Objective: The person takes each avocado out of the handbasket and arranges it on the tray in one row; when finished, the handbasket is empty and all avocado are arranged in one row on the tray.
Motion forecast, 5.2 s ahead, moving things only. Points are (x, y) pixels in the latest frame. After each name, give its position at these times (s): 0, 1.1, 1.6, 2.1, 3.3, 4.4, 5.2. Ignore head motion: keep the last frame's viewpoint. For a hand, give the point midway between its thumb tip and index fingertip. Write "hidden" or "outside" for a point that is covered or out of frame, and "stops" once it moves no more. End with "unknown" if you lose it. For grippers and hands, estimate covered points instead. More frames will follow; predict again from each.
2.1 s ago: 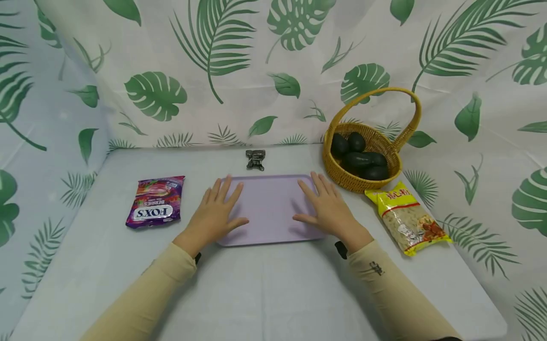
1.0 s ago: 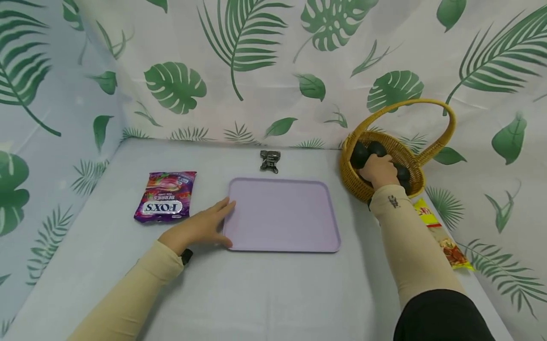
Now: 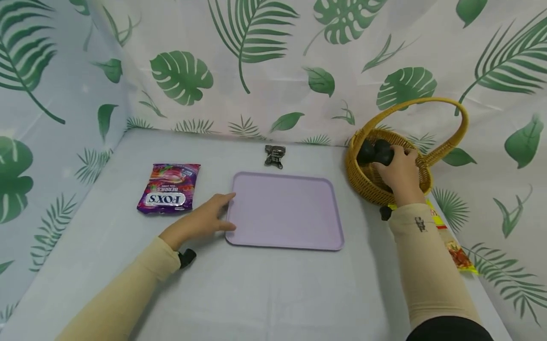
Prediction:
dark green avocado: (385, 154) (241, 182) (240, 178) hidden (248, 177) stops
dark green avocado: (404, 187) (404, 187) (404, 187) (404, 187) (404, 187) (404, 187) (394, 182)
right hand: (391, 153) (247, 181) (246, 176) unknown

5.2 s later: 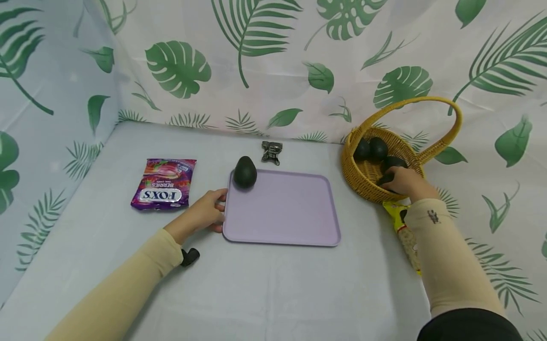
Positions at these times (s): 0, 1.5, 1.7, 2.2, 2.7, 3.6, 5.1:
dark green avocado: (389, 180) (376, 162) (354, 162) (287, 176) (263, 178) stops
right hand: (390, 181) (376, 160) (356, 160) (291, 177) (269, 180) (274, 172) (379, 149)

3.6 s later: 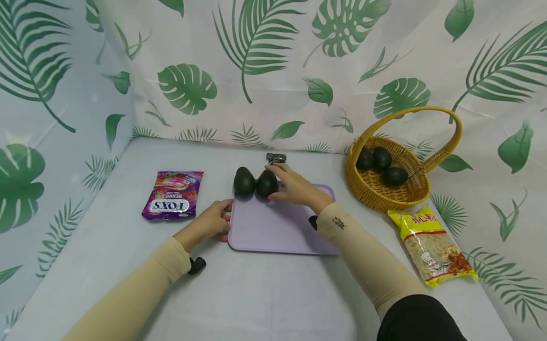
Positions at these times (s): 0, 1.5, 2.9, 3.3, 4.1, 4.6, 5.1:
dark green avocado: (396, 176) hidden (393, 180) (393, 179) (395, 177) (397, 173) (378, 167)
right hand: (276, 181) (379, 157) (395, 177) (396, 178) (398, 174) (400, 168) (384, 165)

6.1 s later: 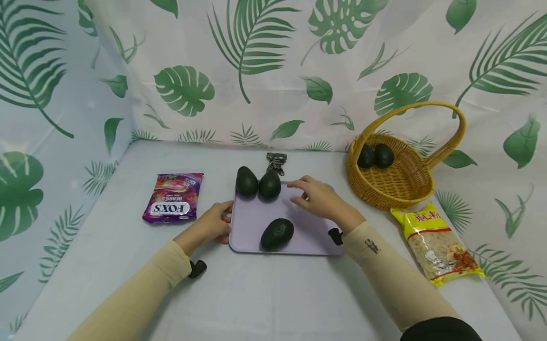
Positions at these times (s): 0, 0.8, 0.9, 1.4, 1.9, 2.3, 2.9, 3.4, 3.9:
dark green avocado: (278, 234) (292, 198) (292, 192) (289, 186) stops
right hand: (296, 196) (296, 198) (296, 191) (294, 184) (296, 182) (318, 171) (384, 145) (387, 146) (383, 156)

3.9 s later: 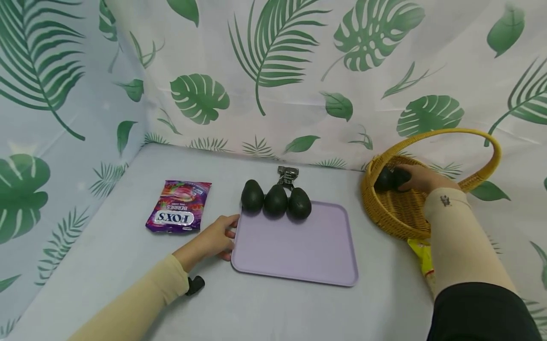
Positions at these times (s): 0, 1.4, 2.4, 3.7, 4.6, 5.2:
dark green avocado: (399, 178) (402, 180) (410, 178) (395, 184) (324, 205) (322, 205)
right hand: (403, 177) (404, 182) (413, 177) (403, 183) (330, 206) (335, 203)

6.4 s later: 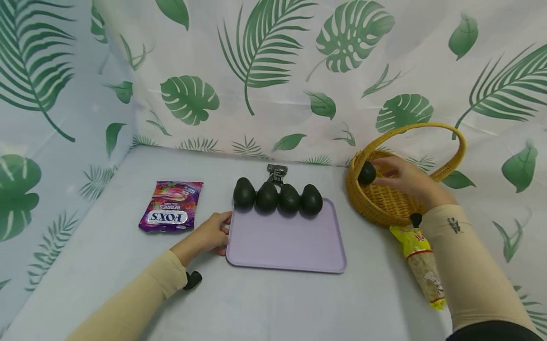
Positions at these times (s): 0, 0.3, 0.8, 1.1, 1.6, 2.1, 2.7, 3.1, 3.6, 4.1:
dark green avocado: (367, 172) (367, 172) (366, 172) (365, 170) (365, 169) (368, 168) (378, 166) (383, 170) (370, 178) (341, 199)
right hand: (381, 171) (381, 161) (370, 165) (366, 170) (365, 170) (370, 168) (379, 165) (384, 168) (373, 178) (343, 198)

